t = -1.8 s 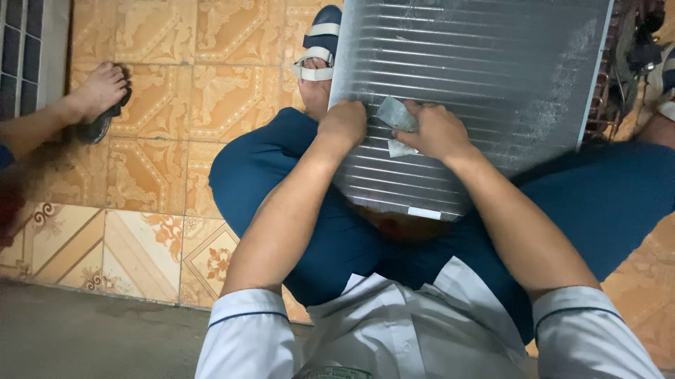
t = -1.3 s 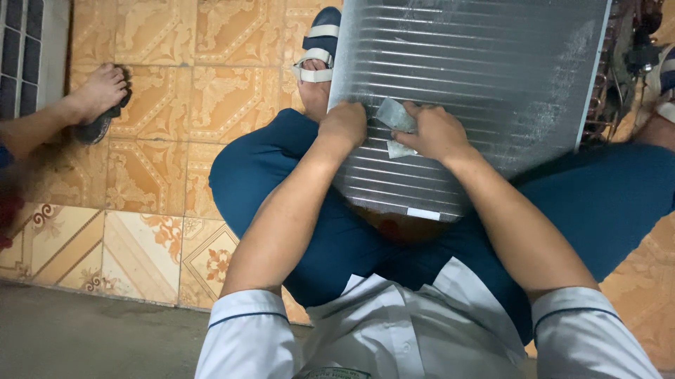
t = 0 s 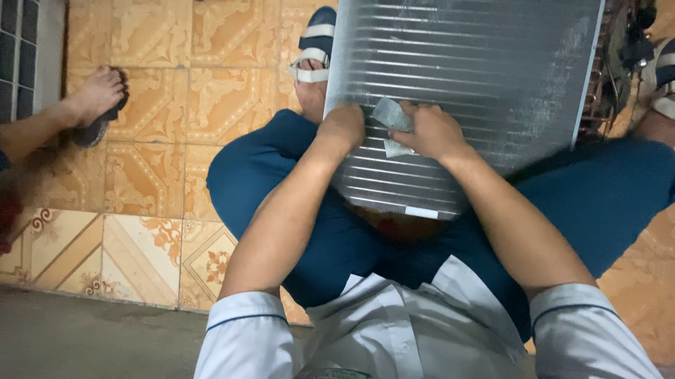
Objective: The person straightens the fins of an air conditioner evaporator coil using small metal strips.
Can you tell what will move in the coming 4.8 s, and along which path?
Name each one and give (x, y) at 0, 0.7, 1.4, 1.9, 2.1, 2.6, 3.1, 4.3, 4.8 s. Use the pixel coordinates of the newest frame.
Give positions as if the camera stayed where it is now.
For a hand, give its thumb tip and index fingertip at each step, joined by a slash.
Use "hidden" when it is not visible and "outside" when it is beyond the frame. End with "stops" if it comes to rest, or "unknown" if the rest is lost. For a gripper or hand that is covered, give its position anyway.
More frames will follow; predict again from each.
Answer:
bent metal strip: (392, 116) (392, 115) (391, 115) (392, 117) (392, 115) (390, 118) (389, 117) (396, 115) (409, 101)
right hand: (394, 135)/(403, 108) (393, 136)/(402, 109) (393, 136)/(402, 108) (395, 137)/(401, 108) (393, 135)/(400, 106) (388, 138)/(398, 110) (387, 137)/(400, 111) (391, 134)/(405, 114) (401, 125)/(419, 100)

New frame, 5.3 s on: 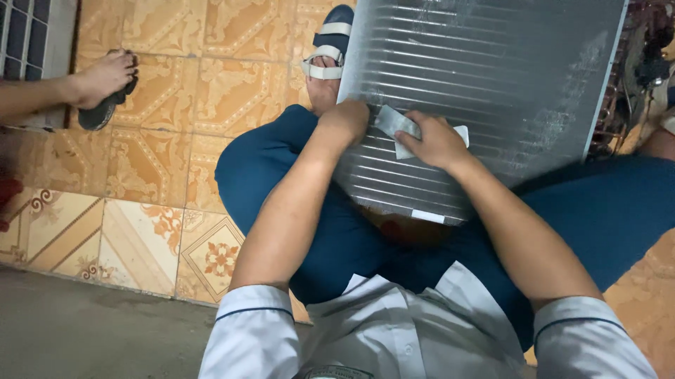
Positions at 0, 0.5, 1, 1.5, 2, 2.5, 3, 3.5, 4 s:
bent metal strip: (397, 123) (425, 99) (441, 98) stops
bent metal strip: (413, 147) (413, 147) (416, 149) (418, 156) (495, 130) (509, 139) (515, 135) (521, 132) (526, 129)
right hand: (401, 136)/(406, 120) (423, 116)/(435, 98) (407, 155)/(402, 134) (405, 158)/(405, 154) (496, 102)/(491, 95) (504, 89)/(513, 72) (480, 90)/(485, 76) (477, 89)/(481, 76) (471, 91)/(475, 76)

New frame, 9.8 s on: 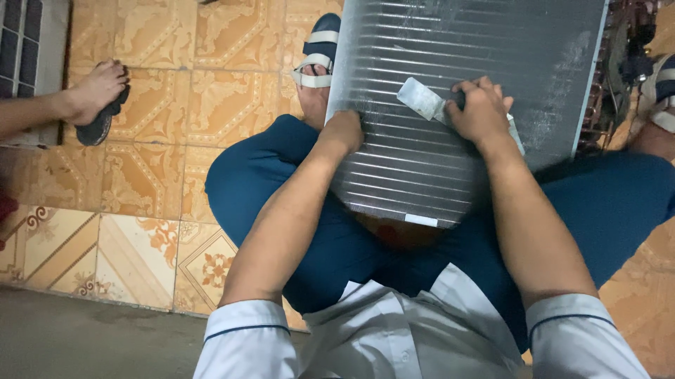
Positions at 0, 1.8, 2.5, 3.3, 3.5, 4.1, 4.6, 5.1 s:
dark pointed tweezers: hidden hidden hidden (214, 119) (206, 119) (277, 146) (344, 171) hidden
right hand: (451, 106)/(454, 94) (461, 109)/(463, 97) (463, 110)/(466, 94) (460, 111)/(465, 98) (459, 112)/(464, 100) (462, 107)/(466, 91) (459, 109)/(463, 98) (447, 119)/(455, 106)

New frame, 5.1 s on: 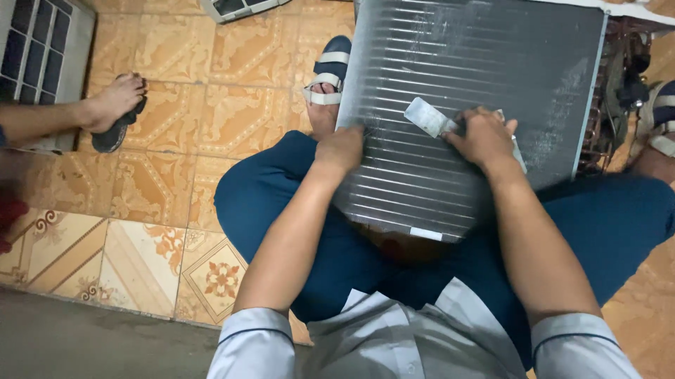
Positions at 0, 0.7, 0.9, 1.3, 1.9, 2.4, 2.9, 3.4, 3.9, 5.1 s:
left hand: (354, 142)/(359, 140) (351, 141)/(356, 146) (351, 142)/(355, 146) (354, 146)/(356, 148) (355, 142)/(358, 147) (356, 142)/(360, 143) (353, 141)/(359, 143) (350, 139)/(354, 141) (173, 81)/(173, 61) (361, 155)/(352, 156)
right hand: (450, 135)/(459, 123) (439, 144)/(441, 131) (440, 142)/(442, 130) (438, 140)/(440, 129) (440, 141)/(440, 128) (437, 141)/(441, 131) (435, 138)/(439, 128) (439, 139)/(442, 129) (442, 139)/(445, 130) (439, 140)/(440, 124)

